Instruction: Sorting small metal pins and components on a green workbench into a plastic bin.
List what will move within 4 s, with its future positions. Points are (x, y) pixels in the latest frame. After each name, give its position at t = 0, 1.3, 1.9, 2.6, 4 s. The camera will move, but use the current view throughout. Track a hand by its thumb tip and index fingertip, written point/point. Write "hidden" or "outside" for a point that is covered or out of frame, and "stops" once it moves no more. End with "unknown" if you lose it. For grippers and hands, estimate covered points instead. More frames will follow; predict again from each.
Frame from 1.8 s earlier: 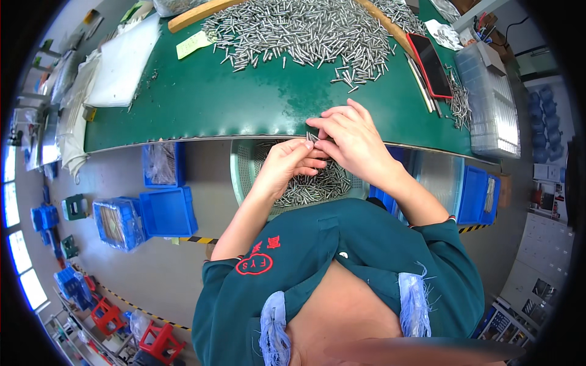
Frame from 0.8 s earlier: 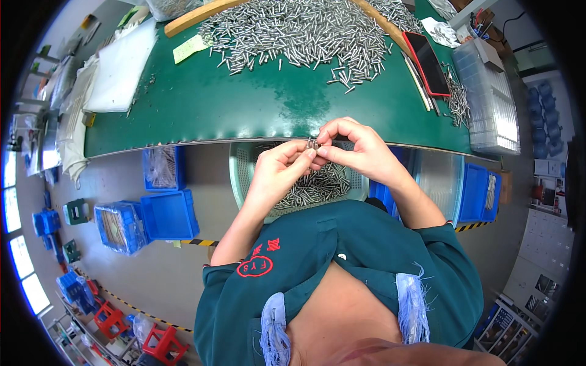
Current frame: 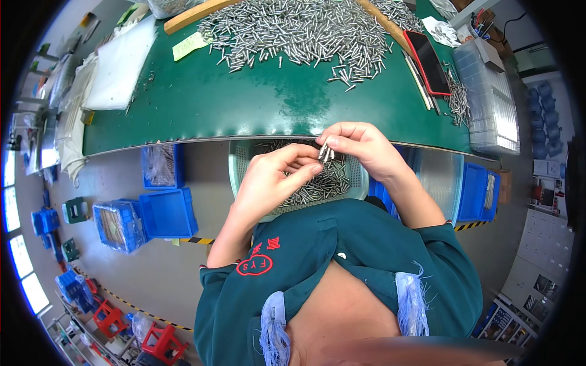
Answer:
left hand: (312, 165)/(312, 153) (233, 95)/(239, 80) (153, 96)/(145, 95) (221, 70)/(221, 67) (277, 64)/(283, 45)
right hand: (328, 140)/(318, 142) (349, 133)/(345, 128) (356, 128)/(349, 104) (353, 102)/(357, 87) (327, 97)/(332, 80)

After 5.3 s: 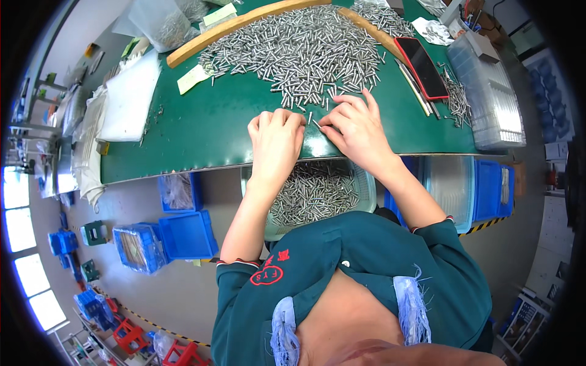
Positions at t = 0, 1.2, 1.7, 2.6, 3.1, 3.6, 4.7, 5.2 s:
small bunch of metal pins: (311, 119) (310, 132) (319, 150) (319, 163) (317, 166) (317, 166) (335, 159) (310, 166)
left hand: (300, 131)/(300, 121) (295, 141)/(294, 133) (308, 165)/(320, 165) (315, 170)/(323, 164) (317, 172)/(321, 167) (318, 173)/(325, 172) (303, 170)/(311, 162) (307, 171)/(312, 165)
right hand: (325, 132)/(327, 125) (312, 143)/(311, 127) (319, 157)/(316, 145) (326, 172)/(320, 159) (321, 170)/(324, 162) (323, 169)/(322, 163) (335, 148)/(324, 150) (317, 167)/(317, 158)

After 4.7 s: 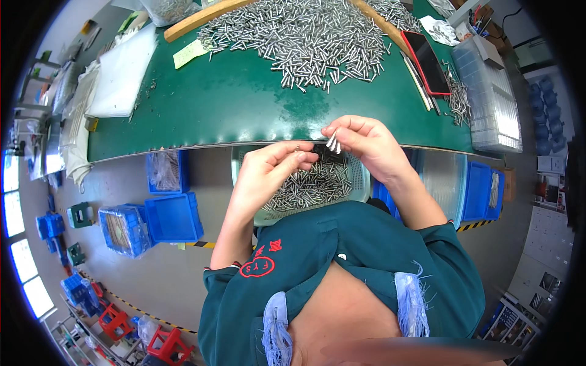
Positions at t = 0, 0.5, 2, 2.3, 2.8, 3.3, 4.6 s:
small bunch of metal pins: (334, 143) (306, 149) hidden hidden hidden hidden hidden
left hand: (300, 153)/(308, 145) (303, 154)/(308, 149) (308, 97)/(307, 87) (303, 95)/(304, 86) (311, 88)/(312, 84) (300, 97)/(299, 89) (297, 131)/(310, 123)
right hand: (335, 132)/(324, 133) (315, 150)/(315, 140) (336, 98)/(336, 91) (340, 105)/(346, 101) (330, 95)/(333, 88) (321, 124)/(324, 115) (315, 134)/(317, 116)

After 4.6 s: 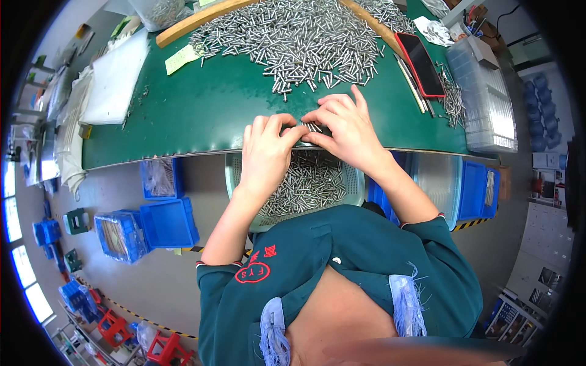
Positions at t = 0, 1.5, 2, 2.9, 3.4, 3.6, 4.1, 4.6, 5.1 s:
small bunch of metal pins: (311, 127) (313, 148) (312, 148) (308, 146) (306, 144) (306, 145) (307, 137) (286, 148) (290, 141)
left hand: (290, 137)/(302, 128) (300, 145)/(316, 153) (311, 153)/(321, 154) (309, 153)/(317, 152) (307, 151)/(313, 152) (307, 150)/(311, 149) (308, 143)/(310, 133) (292, 150)/(296, 138) (295, 146)/(301, 136)
right hand: (308, 139)/(309, 121) (312, 157)/(311, 140) (321, 153)/(315, 137) (318, 152)/(316, 141) (327, 137)/(319, 129) (322, 142)/(315, 133) (322, 129)/(321, 125) (403, 18)/(406, 17) (336, 78)/(328, 67)

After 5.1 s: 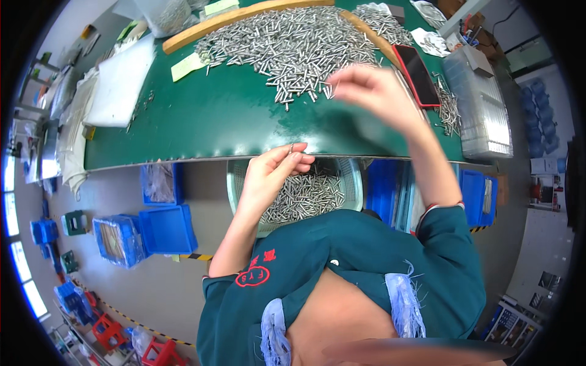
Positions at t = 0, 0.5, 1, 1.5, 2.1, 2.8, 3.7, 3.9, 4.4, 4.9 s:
small bunch of metal pins: (292, 149) (302, 159) (301, 161) (314, 159) hidden hidden hidden hidden hidden hidden
small bunch of metal pins: hidden hidden hidden hidden hidden (290, 114) (304, 134) (307, 128) stops
left hand: (297, 154)/(303, 145) (305, 166)/(308, 162) (304, 165)/(309, 161) (279, 161)/(280, 166) (277, 107)/(282, 97) (279, 131)/(283, 121) (292, 113)/(283, 111) (290, 116)/(284, 112) (285, 120)/(282, 115) (279, 120)/(275, 116)
right hand: (339, 89)/(331, 79) (308, 157)/(297, 125) (310, 158)/(298, 127) (315, 147)/(300, 137) (302, 106)/(300, 98) (306, 119)/(312, 114) (304, 142)/(306, 131) (309, 127)/(310, 116) (348, 114)/(349, 111) (404, 160)/(405, 153)

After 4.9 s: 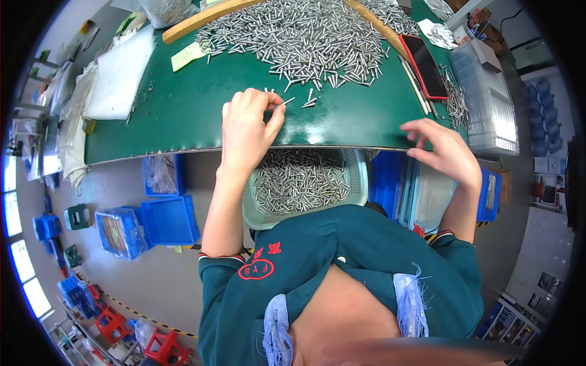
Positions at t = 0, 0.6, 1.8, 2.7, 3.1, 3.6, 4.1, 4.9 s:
small bunch of metal pins: hidden hidden hidden (300, 108) (304, 108) (300, 114) (294, 108) (299, 146)
left hand: (281, 110)/(277, 105) (297, 115)/(297, 101) (289, 103)/(300, 87) (279, 107)/(284, 96) (274, 111)/(271, 104) (297, 103)/(294, 98) (283, 117)/(281, 113) (289, 144)/(304, 151)
right hand: (409, 150)/(410, 143) (325, 104)/(328, 99) (315, 102)/(311, 91) (311, 119)/(309, 108) (309, 116)/(309, 106) (310, 121)/(315, 115) (299, 117)/(299, 107) (307, 150)/(303, 140)

